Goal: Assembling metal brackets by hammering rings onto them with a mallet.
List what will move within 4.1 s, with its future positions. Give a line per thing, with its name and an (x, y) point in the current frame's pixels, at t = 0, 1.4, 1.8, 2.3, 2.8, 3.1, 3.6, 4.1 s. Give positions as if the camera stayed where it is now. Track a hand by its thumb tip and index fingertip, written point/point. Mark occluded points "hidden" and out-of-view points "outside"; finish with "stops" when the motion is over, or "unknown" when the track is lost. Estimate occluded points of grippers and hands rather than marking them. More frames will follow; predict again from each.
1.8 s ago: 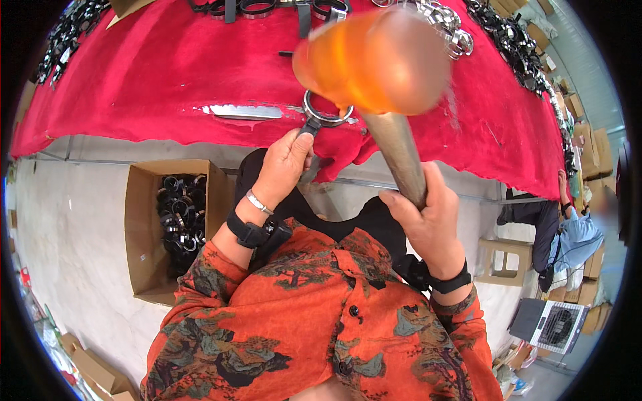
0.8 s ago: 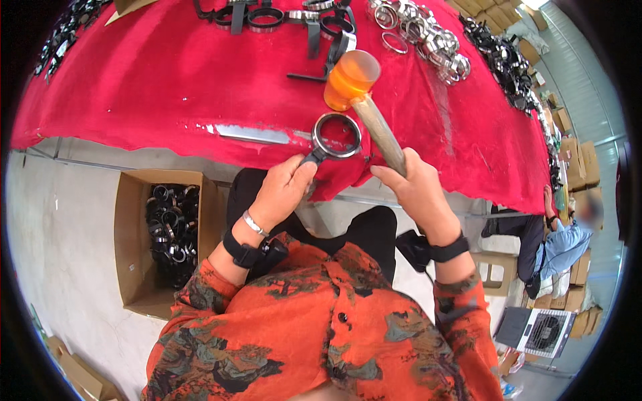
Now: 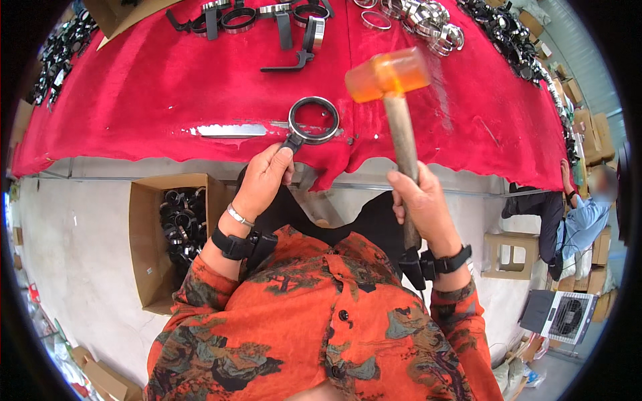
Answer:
orange-headed mallet with wooden handle: (397, 112) (323, 101) (349, 91) (382, 129) (386, 149) (384, 145) (329, 100) (310, 106)
black bracket with steel ring: (304, 131) (309, 136) (313, 135) (305, 146) (308, 156) (303, 154) (306, 139) (301, 142)
left hand: (286, 149)/(289, 170) (299, 152)/(299, 171) (299, 148)/(298, 168) (298, 167)/(288, 172) (297, 182)/(284, 174) (296, 179)/(283, 174) (294, 156)/(300, 175) (291, 157)/(296, 176)
right hand: (390, 175)/(398, 178) (346, 168)/(373, 161) (369, 148)/(397, 145) (383, 192)/(397, 193) (374, 206)/(383, 207) (377, 206)/(386, 206) (346, 164)/(370, 157) (348, 179)/(377, 163)

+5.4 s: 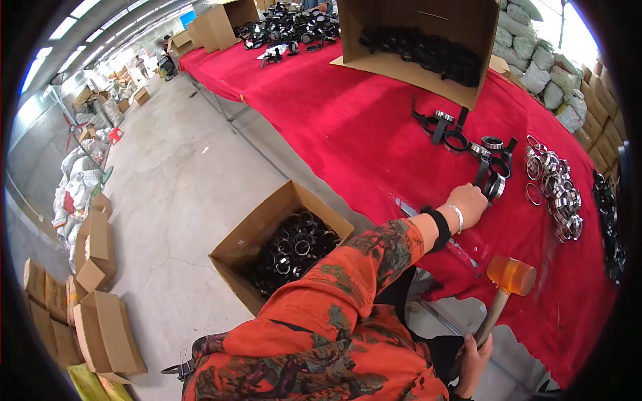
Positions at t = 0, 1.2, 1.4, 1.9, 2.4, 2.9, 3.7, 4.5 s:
orange-headed mallet with wooden handle: (500, 301) (497, 279) (505, 278) (500, 278) (497, 286) (497, 287) (497, 284) (502, 295)
black bracket with steel ring: (490, 188) (451, 229) (451, 230) (456, 237) (456, 238) (457, 238) (457, 238) (464, 242)
left hand: (476, 210)/(473, 207) (438, 242)/(431, 253) (436, 243)/(429, 252) (443, 249)/(435, 260) (442, 248)/(435, 259) (444, 248)/(439, 257) (445, 248)/(438, 258) (449, 263)/(442, 264)
right hand: (470, 334)/(473, 337) (478, 320)/(482, 312) (482, 318)/(484, 310) (479, 314)/(478, 310) (475, 319)/(473, 315) (474, 319)/(470, 316) (487, 319)/(474, 310) (484, 331)/(473, 327)

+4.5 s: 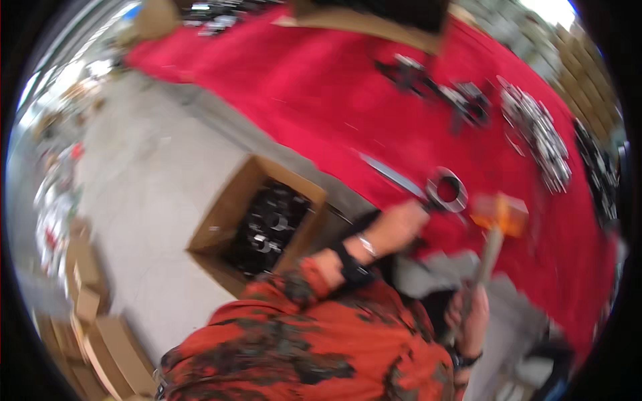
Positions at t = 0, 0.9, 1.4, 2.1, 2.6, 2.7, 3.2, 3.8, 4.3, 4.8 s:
orange-headed mallet with wooden handle: (492, 246) (471, 239) (448, 182) (490, 185) (507, 202) (481, 228) (456, 222) (483, 162) (456, 179) (471, 153)
black bracket with steel ring: (440, 197) (427, 193) (421, 196) (424, 195) (424, 193) (427, 193) (421, 190) (425, 195) stops
left hand: (427, 220)/(419, 222) (416, 208)/(408, 221) (414, 205)/(408, 220) (413, 209)/(404, 221) (410, 207)/(406, 221) (414, 206)/(410, 221) (417, 205)/(409, 219) (417, 207)/(406, 218) (417, 210)/(406, 221) (414, 208)/(404, 223)
right hand: (479, 287)/(466, 283) (454, 292)/(465, 284) (449, 255)/(466, 252) (486, 230)/(487, 245) (480, 257)/(479, 260) (459, 275)/(461, 275) (450, 272)/(465, 267) (465, 224)/(474, 228) (452, 226)/(468, 233) (468, 213)/(479, 222)

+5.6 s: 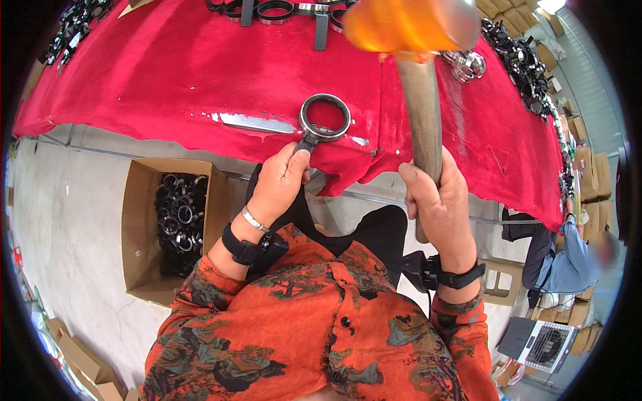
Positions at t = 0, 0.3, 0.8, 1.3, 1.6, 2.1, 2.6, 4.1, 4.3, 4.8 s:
orange-headed mallet with wooden handle: (418, 80) (392, 116) (424, 155) (369, 171) (354, 161) (420, 154) (411, 148) (409, 141) (403, 143) (398, 167)
black bracket with steel ring: (317, 130) (315, 134) (315, 128) (312, 128) (298, 139) (311, 144) (311, 144) hidden hidden hidden
left hand: (304, 149)/(305, 167) (301, 152)/(304, 169) (302, 146)/(301, 167) (305, 142)/(306, 162) (304, 148)/(305, 166) (299, 173)/(286, 163) (302, 174)/(293, 167) (150, 202)/(141, 201) (225, 93)/(221, 88) (328, 26)/(329, 29)
right hand: (390, 174)/(406, 173) (392, 178)/(397, 187) (399, 216)/(407, 209) (375, 220)/(393, 210) (363, 207)/(384, 197) (400, 205)/(401, 210) (395, 207)/(400, 209) (399, 203)/(399, 209) (392, 201)/(396, 207) (386, 226)/(389, 224)

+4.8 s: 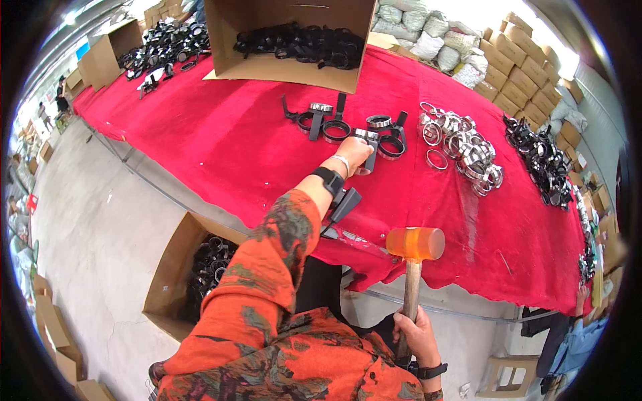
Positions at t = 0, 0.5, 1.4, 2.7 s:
orange-headed mallet with wooden handle: (413, 271) (405, 262) (364, 251) (393, 214)
black bracket with steel ring: (368, 145) (340, 234) (342, 241) (347, 235)
left hand: (373, 149)/(373, 151) (322, 242)/(326, 252) (336, 250)/(339, 257) (334, 251)/(334, 261)
right hand: (397, 316)/(400, 315) (404, 312)/(407, 313) (380, 299)/(395, 290) (400, 255)/(403, 266)

